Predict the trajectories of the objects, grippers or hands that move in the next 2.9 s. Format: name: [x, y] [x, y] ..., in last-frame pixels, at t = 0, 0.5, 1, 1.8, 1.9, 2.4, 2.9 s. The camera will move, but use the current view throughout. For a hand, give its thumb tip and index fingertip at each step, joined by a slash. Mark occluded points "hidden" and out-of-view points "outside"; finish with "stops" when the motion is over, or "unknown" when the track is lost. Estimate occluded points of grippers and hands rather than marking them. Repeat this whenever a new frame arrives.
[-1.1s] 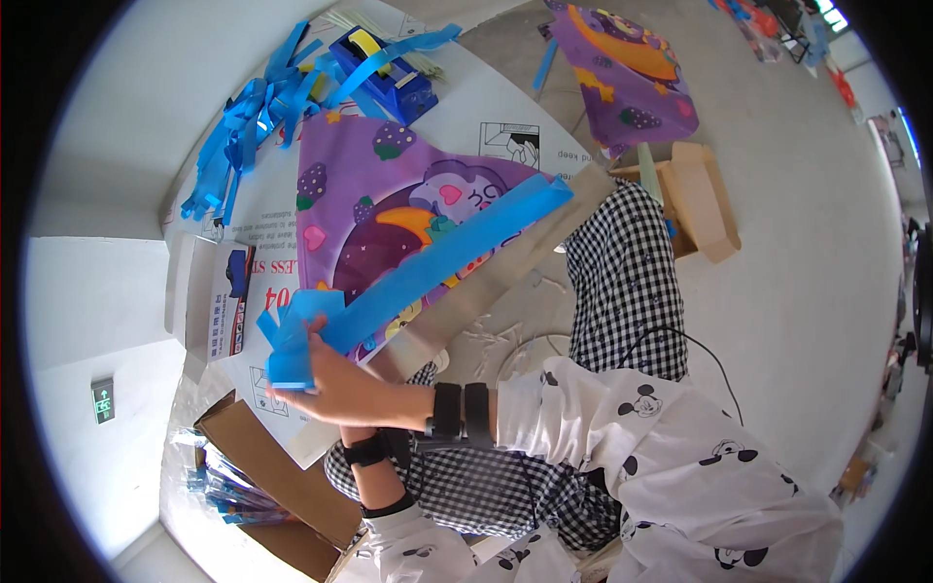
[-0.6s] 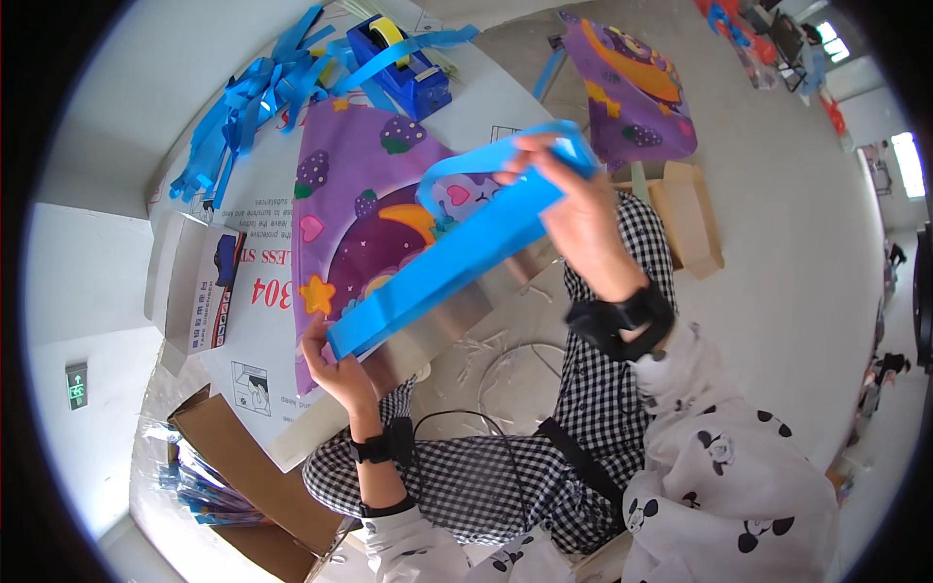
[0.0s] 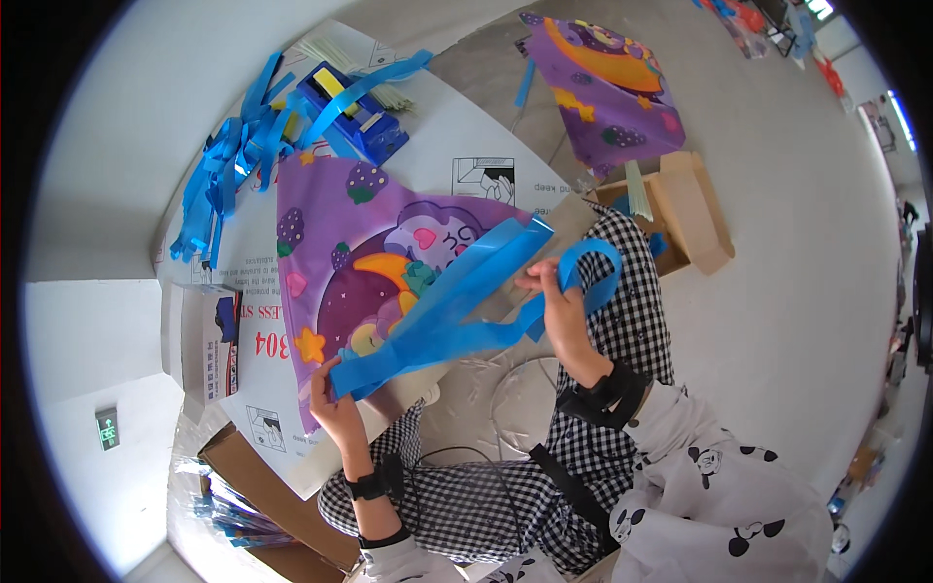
long blue ribbon: [455, 335] [424, 331] [448, 303] [453, 290] [458, 289] [458, 290] [422, 314]
left hand: [340, 379]/[337, 362] [253, 368]/[259, 356] [331, 367]/[327, 358] [348, 381]/[337, 362] stops
right hand: [547, 263]/[535, 268] [533, 258]/[520, 271] [569, 223]/[547, 228] [551, 166]/[543, 162] [575, 157]/[565, 148] [590, 141]/[580, 128] [491, 262]/[460, 253]

